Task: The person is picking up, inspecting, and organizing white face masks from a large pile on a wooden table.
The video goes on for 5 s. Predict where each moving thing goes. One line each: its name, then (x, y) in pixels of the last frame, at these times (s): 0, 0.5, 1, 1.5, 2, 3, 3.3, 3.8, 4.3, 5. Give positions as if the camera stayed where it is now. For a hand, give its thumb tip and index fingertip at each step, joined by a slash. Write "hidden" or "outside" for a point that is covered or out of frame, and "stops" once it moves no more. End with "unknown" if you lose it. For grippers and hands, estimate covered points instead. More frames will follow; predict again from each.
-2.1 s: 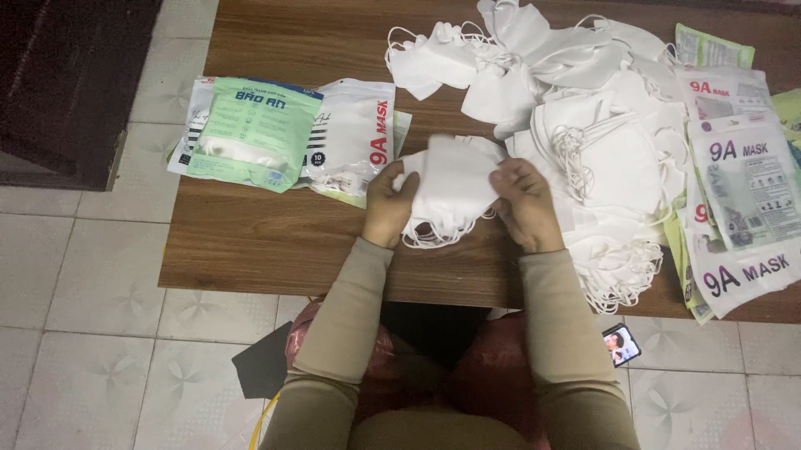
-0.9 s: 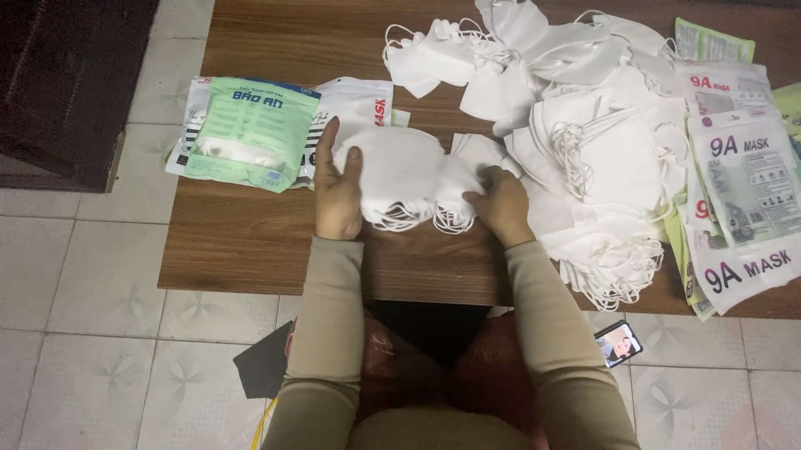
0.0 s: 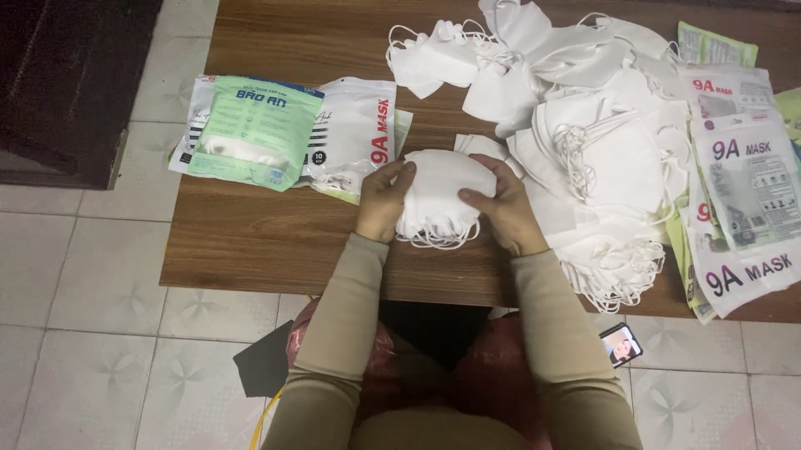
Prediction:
bunch of white face masks: (441, 194) (442, 194) (431, 195) (441, 194) (389, 163) (443, 198) (445, 201) (434, 194) (452, 192) (390, 155)
left hand: (412, 163)/(417, 164) (404, 157)/(415, 167) (400, 157)/(411, 166) (420, 156)/(426, 165) (344, 142)/(350, 137) (421, 164)/(425, 161) (410, 139)/(423, 167) (420, 164)/(420, 165) (423, 161)/(433, 169) (353, 149)/(360, 146)
right hand: (458, 191)/(474, 156) (473, 176)/(479, 172) (529, 159)/(531, 154) (457, 181)/(468, 167) (472, 196)/(489, 166) (501, 170)/(499, 157) (497, 171)/(497, 160) (531, 159)/(531, 152) (485, 169)/(482, 167) (481, 194)/(506, 165)

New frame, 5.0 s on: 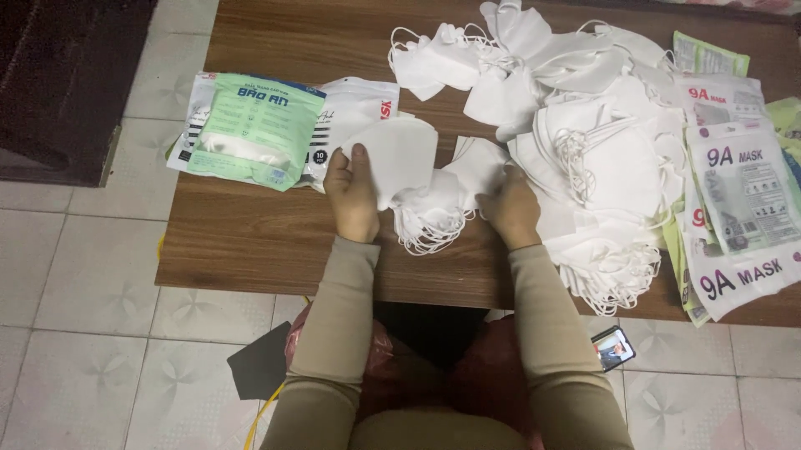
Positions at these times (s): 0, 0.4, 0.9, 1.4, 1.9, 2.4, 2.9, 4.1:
bunch of white face masks: (393, 156) (399, 158) (392, 153) (447, 192) (444, 189) (444, 201) (397, 160) (422, 180)
white folded face mask: (478, 165) (480, 167) (501, 163) hidden hidden hidden hidden hidden
left hand: (356, 149)/(363, 146) (365, 145)/(374, 142) (370, 146)/(376, 141) (418, 160)/(425, 162) (417, 162)/(429, 167) (425, 167)/(433, 170) (354, 148)/(360, 141) (382, 144)/(402, 150)
right hand: (481, 197)/(507, 168) (481, 197)/(510, 172) (519, 163)/(532, 155) (485, 182)/(493, 169) (491, 173)/(494, 167) (473, 182)/(474, 176) (474, 198)/(480, 180) (448, 201)/(440, 191)

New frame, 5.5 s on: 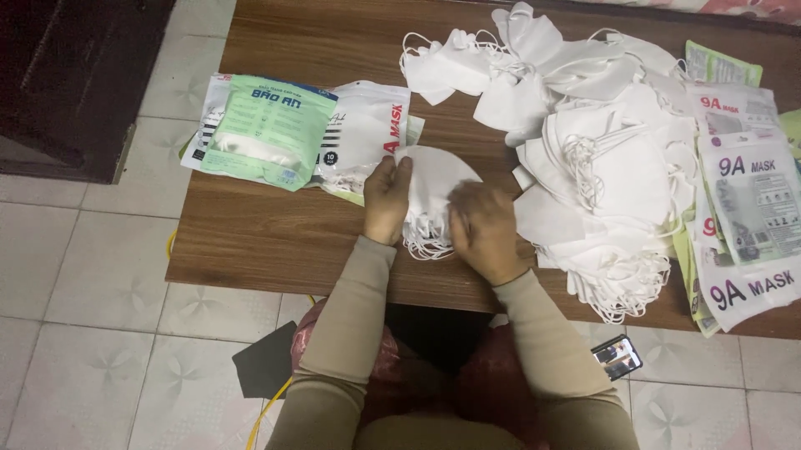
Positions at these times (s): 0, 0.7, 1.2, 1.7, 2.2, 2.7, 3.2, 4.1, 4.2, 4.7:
bunch of white face masks: (433, 188) (386, 151) (414, 168) (409, 167) (448, 188) (417, 166) (408, 166) (459, 193) (459, 195) (451, 199)
left hand: (405, 161)/(412, 165) (345, 154)/(345, 151) (382, 151)/(385, 144) (386, 153)/(390, 145) (418, 164)/(421, 158) (394, 153)/(393, 143) (382, 151)/(381, 140) (425, 169)/(431, 170) (434, 170)/(436, 165) (419, 170)/(411, 157)
right hand: (447, 207)/(449, 203) (419, 232)/(419, 217) (487, 198)/(509, 164) (503, 189)/(515, 173) (484, 187)/(487, 183) (487, 184)/(503, 169) (491, 186)/(501, 177) (497, 182)/(501, 171) (496, 185)/(498, 172) (468, 203)/(485, 175)

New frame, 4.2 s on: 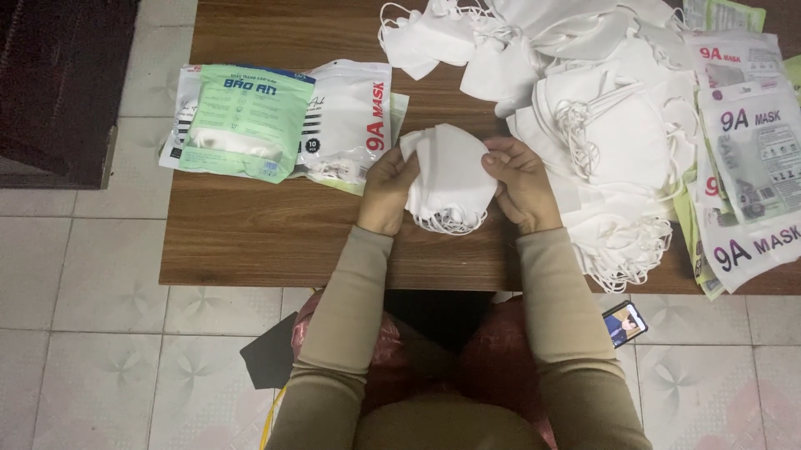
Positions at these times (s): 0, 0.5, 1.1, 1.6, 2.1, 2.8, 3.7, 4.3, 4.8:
bunch of white face masks: (448, 172) (441, 176) (447, 170) (429, 171) (442, 168) (309, 152) (348, 146) (464, 171) (420, 157)
left hand: (419, 148)/(422, 142) (404, 150)/(395, 136) (409, 142)/(415, 141) (399, 148)/(377, 122) (416, 138)/(418, 144) (266, 149)/(265, 139) (321, 138)/(319, 126) (420, 144)/(435, 139) (385, 139)/(393, 133)
right hand: (485, 159)/(487, 145) (459, 179)/(475, 149) (479, 159)/(486, 144) (528, 134)/(529, 127) (471, 141)/(471, 131) (371, 146)/(380, 105) (482, 122)/(483, 116) (495, 151)/(498, 142) (517, 146)/(521, 137)

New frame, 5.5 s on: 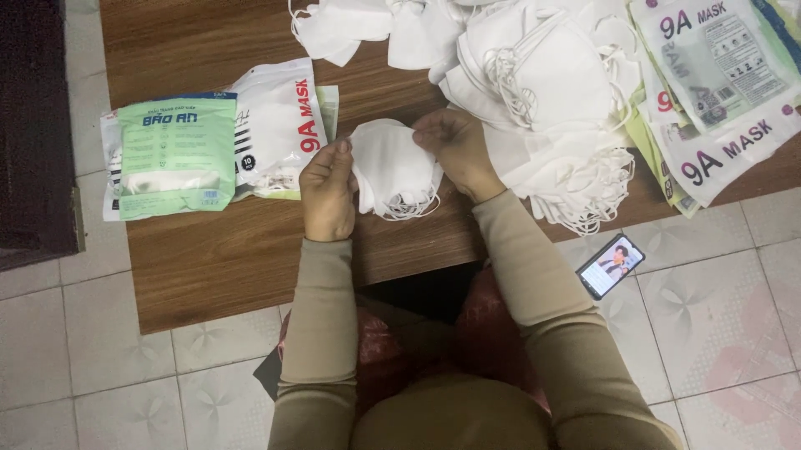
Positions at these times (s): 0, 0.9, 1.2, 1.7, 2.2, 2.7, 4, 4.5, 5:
bunch of white face masks: (390, 162) (381, 156) (390, 153) (323, 146) (329, 147) (321, 146) (340, 151) (330, 151) (352, 160)
left hand: (344, 139)/(354, 137) (333, 138)/(337, 131) (352, 150)/(338, 117) (297, 143)/(255, 115) (293, 151)/(282, 129) (288, 152)/(281, 129) (313, 150)/(303, 132) (300, 146)/(295, 132) (324, 149)/(316, 130)
right hand: (412, 132)/(416, 125) (388, 133)/(401, 104) (406, 123)/(416, 114) (417, 157)/(428, 124) (415, 158)/(426, 134) (451, 113)/(451, 102) (430, 154)/(431, 137) (436, 125)/(431, 115) (398, 149)/(394, 134)

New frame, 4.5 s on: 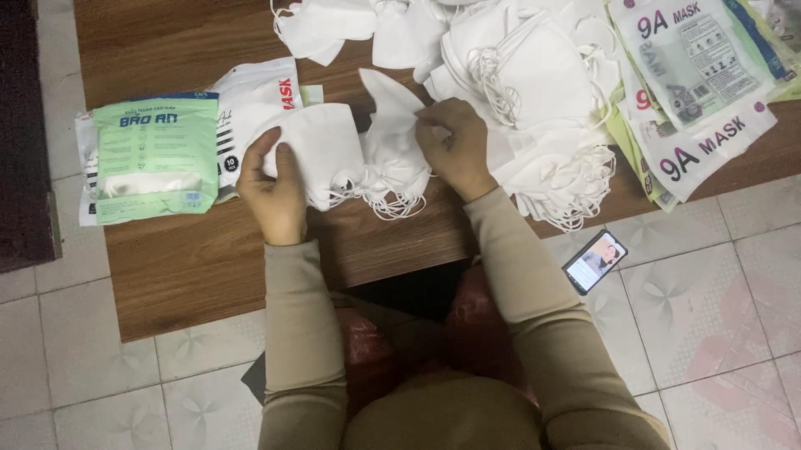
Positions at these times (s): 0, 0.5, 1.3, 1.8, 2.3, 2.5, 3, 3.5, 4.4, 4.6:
bunch of white face masks: (315, 150) (337, 158) (342, 156) (317, 153) (320, 149) (325, 154) (340, 165) (317, 154) (334, 163) (353, 166)
left hand: (285, 145)/(279, 131) (309, 147)/(300, 128) (291, 134)/(313, 135) (282, 146)/(268, 127) (283, 143)/(277, 127) (288, 146)/(291, 134) (278, 131)/(309, 143) (271, 144)/(273, 138) (301, 143)/(302, 134) (316, 143)/(324, 138)
right hand: (421, 123)/(416, 113) (383, 147)/(380, 133) (385, 151)/(373, 129) (384, 157)/(381, 137) (403, 155)/(396, 146) (417, 154)/(408, 154) (376, 171)/(359, 170) (389, 159)/(386, 146) (396, 153)/(393, 146) (374, 172)/(371, 171)

